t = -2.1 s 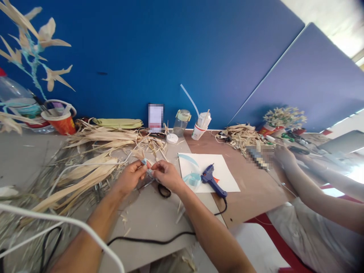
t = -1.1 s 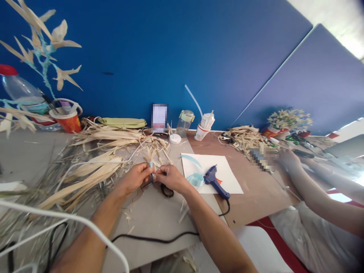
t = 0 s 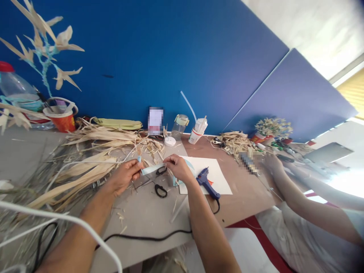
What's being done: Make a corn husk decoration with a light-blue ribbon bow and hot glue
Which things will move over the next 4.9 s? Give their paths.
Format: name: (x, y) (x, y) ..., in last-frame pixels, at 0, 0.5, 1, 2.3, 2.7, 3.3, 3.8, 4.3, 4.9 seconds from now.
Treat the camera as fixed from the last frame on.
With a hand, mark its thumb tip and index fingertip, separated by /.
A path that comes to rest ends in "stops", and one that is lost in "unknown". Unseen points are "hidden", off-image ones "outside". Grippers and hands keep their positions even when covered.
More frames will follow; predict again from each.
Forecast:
blue hot glue gun: (205, 181) (205, 181) (205, 181) (205, 181) (204, 179) (213, 165) (164, 168) (163, 172) (161, 173)
light-blue ribbon: (159, 167) (164, 144) (168, 142) (160, 151) stops
corn husk flower with blue-wrapped stem: (139, 159) (130, 152) (135, 153) stops
left hand: (145, 163)/(143, 168) (137, 158)/(133, 162) (142, 159)/(139, 163) (140, 157)/(138, 162) (141, 157)/(140, 163) (142, 158)/(142, 164) (140, 158)/(139, 164) stops
right hand: (167, 164)/(164, 163) (191, 129)/(186, 126) (194, 138)/(191, 126) (167, 184)/(163, 177) (206, 190)/(208, 179) (213, 171)/(206, 167) (162, 180)/(160, 180) (161, 183)/(160, 184) (161, 184)/(160, 184)

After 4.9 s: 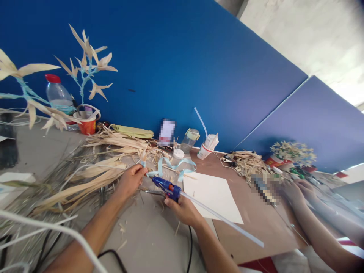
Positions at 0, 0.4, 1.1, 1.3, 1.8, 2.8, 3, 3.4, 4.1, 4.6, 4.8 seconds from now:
blue hot glue gun: (168, 187) (166, 187) (168, 187) (166, 187) (165, 187) (169, 187) (166, 187) (165, 188) (197, 191) (199, 201) (199, 201)
right hand: (166, 199)/(165, 198) (164, 199)/(163, 196) (165, 199)/(163, 196) (164, 198)/(163, 196) (164, 198)/(162, 195) (165, 198)/(163, 196) (164, 199)/(162, 197) (163, 199)/(161, 196) (199, 201)/(197, 195) (200, 181)/(192, 176) (160, 173)/(152, 172)

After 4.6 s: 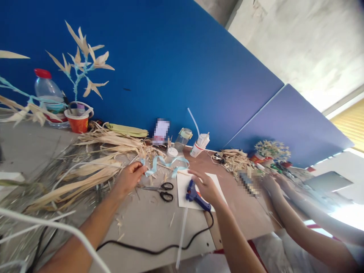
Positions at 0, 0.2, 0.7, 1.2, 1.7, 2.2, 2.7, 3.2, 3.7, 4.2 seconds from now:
light-blue ribbon: (163, 162) (164, 162) (163, 165) (163, 170) (163, 170) (164, 171) (164, 171) (164, 172) (162, 168) (160, 166)
corn husk flower with blue-wrapped stem: (143, 161) (146, 162) (147, 165) (146, 168) (147, 169) (146, 168) (146, 171) (147, 172) (143, 166) (142, 163)
left hand: (148, 166)/(144, 172) (150, 168)/(145, 175) (151, 171)/(146, 175) (152, 173)/(146, 176) (153, 176)/(151, 171) (152, 173)/(148, 174) (150, 175)/(148, 178) (153, 176)/(151, 177) (150, 170)/(147, 176) (148, 169)/(146, 175)
right hand: (192, 176)/(186, 172) (156, 169)/(148, 170) (150, 179)/(150, 183) (149, 184)/(146, 188) (149, 187)/(146, 190) (152, 182)/(154, 191) (154, 180)/(159, 189) (159, 173)/(162, 183) (173, 157)/(171, 155) (170, 154)/(168, 153)

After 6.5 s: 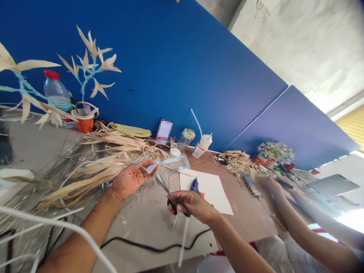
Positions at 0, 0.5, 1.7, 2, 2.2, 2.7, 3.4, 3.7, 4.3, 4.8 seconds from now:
black-handled scissors: (171, 198) (166, 194) (164, 191) (165, 192) (166, 192) (169, 194) (168, 199) (167, 201) (167, 204) (167, 204)
corn husk flower with blue-wrapped stem: (134, 162) (135, 163) (138, 166) (140, 166) (140, 167) (143, 170) (146, 173) stops
left hand: (143, 162)/(151, 162) (143, 163)/(153, 163) (147, 167)/(157, 167) (149, 169)/(155, 170) (150, 168)/(156, 169) (153, 174)/(155, 174) (155, 179)/(157, 184) (157, 180)/(157, 187) (154, 180)/(154, 185) unknown
right hand: (176, 210)/(170, 206) (168, 204)/(163, 200) (164, 201)/(161, 197) (166, 201)/(161, 198) (169, 200)/(162, 196) (173, 201)/(166, 198) (173, 210)/(167, 205) (172, 214)/(162, 206) (170, 214)/(162, 211) (172, 214)/(162, 212)

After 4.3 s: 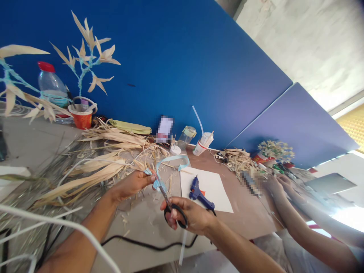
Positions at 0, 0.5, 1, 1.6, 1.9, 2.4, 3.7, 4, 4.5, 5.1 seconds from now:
black-handled scissors: (168, 203) (169, 204) (171, 203) (170, 199) (170, 200) (170, 200) (167, 178) (172, 168) stops
light-blue ribbon: (166, 160) (166, 160) (166, 160) (165, 160) (165, 160) (165, 159) (166, 162) (157, 165) (164, 163) (165, 163)
corn husk flower with blue-wrapped stem: (147, 171) (147, 171) (148, 171) (148, 173) (149, 174) (150, 176) (140, 161) (141, 162) (146, 166) (148, 162)
right hand: (171, 213)/(163, 210) (174, 213)/(163, 211) (175, 210)/(160, 208) (170, 205)/(162, 208) (170, 207)/(160, 209) (167, 206)/(160, 208) (169, 181)/(169, 178) (165, 168)/(161, 168) (151, 175)/(150, 179) (155, 175)/(151, 179)

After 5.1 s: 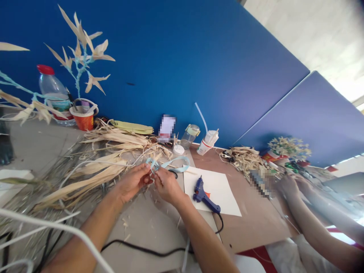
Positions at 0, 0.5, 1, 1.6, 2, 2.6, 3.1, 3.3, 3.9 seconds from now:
left hand: (153, 166)/(153, 171) (154, 167)/(153, 167) (155, 165)/(148, 170) (154, 169)/(150, 168) (154, 167)/(149, 166) (154, 167)/(149, 169) (154, 168)/(150, 170) (154, 167)/(148, 171) (150, 165)/(145, 168)
right hand: (156, 177)/(153, 180) (156, 175)/(154, 181) (153, 177)/(153, 179) (153, 178)/(152, 183) (156, 176)/(155, 179) (154, 180)/(155, 180) (155, 179)/(156, 180) (157, 177)/(157, 178) (163, 169)/(159, 171)

